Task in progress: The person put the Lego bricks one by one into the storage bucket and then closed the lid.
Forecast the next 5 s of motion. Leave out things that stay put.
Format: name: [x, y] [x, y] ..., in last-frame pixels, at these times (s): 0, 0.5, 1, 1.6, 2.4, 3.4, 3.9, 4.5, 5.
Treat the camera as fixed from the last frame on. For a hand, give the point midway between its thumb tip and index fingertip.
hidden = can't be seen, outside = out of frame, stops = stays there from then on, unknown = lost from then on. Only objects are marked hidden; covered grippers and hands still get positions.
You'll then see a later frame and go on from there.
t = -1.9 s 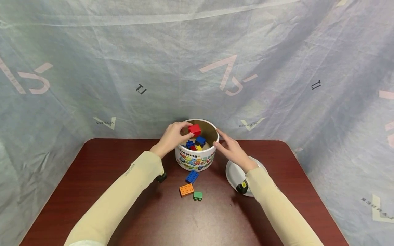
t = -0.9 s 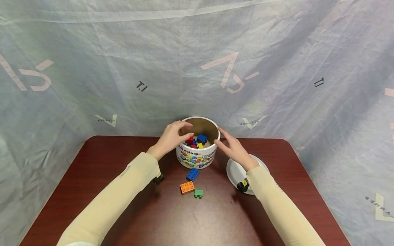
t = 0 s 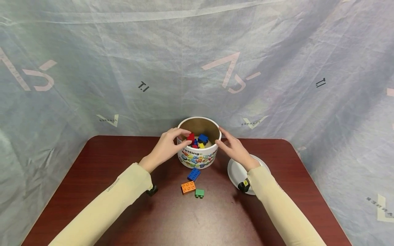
orange Lego brick: [188, 187] [188, 187] [188, 187] [188, 187] [188, 187] [187, 187] [186, 183] [188, 175] [190, 166]
left hand: [191, 139] [189, 152] [187, 165] [187, 176] [188, 190] [185, 188] [184, 185] [185, 176] [187, 168]

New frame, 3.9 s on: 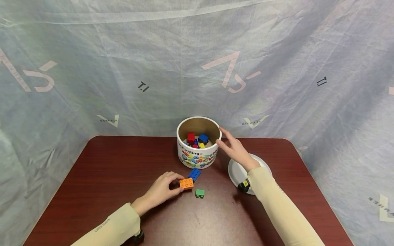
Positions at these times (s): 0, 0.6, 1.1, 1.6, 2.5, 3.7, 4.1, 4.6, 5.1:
orange Lego brick: [187, 183] [188, 175] [190, 166] [192, 156] [197, 134] hidden hidden hidden hidden
left hand: [184, 185] [185, 176] [187, 168] [189, 157] [195, 136] [195, 133] [193, 136] [190, 148] [193, 170]

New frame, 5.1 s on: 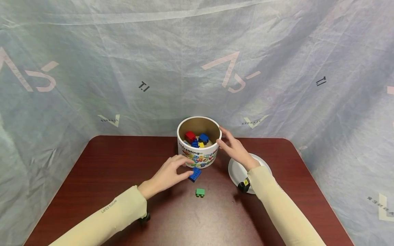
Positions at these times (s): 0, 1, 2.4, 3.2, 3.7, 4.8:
green Lego brick: [200, 192] [200, 192] [199, 183] [198, 156] [199, 142] hidden
left hand: [194, 169] [200, 193] [198, 185] [197, 158] [198, 144] [196, 132]

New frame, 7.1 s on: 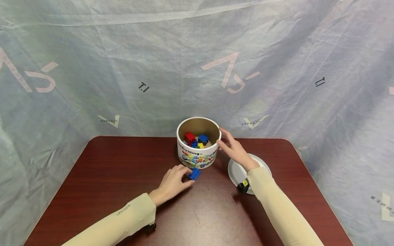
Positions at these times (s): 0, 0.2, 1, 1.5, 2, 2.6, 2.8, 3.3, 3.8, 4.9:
blue Lego brick: [195, 175] [194, 174] [194, 174] [194, 176] [196, 178] [196, 166] [197, 158] [195, 141] [197, 131] hidden
left hand: [194, 178] [194, 176] [194, 177] [194, 179] [195, 180] [195, 168] [195, 160] [194, 143] [195, 132] [196, 132]

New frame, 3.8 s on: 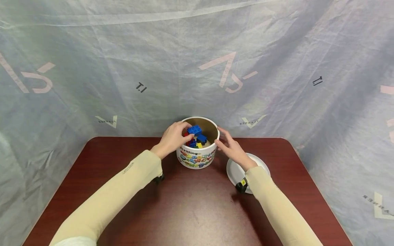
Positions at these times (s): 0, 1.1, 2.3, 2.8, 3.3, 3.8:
left hand: [193, 132] [194, 132] [206, 157] [217, 169] [221, 174] [225, 171]
right hand: [217, 135] [217, 135] [221, 139] [240, 154] [257, 161] [267, 166]

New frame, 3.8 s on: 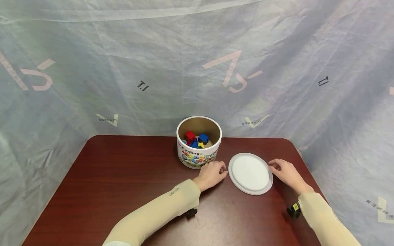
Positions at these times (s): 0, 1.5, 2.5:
white round bucket lid: [251, 174] [252, 174] [246, 165]
right hand: [269, 167] [270, 168] [266, 157]

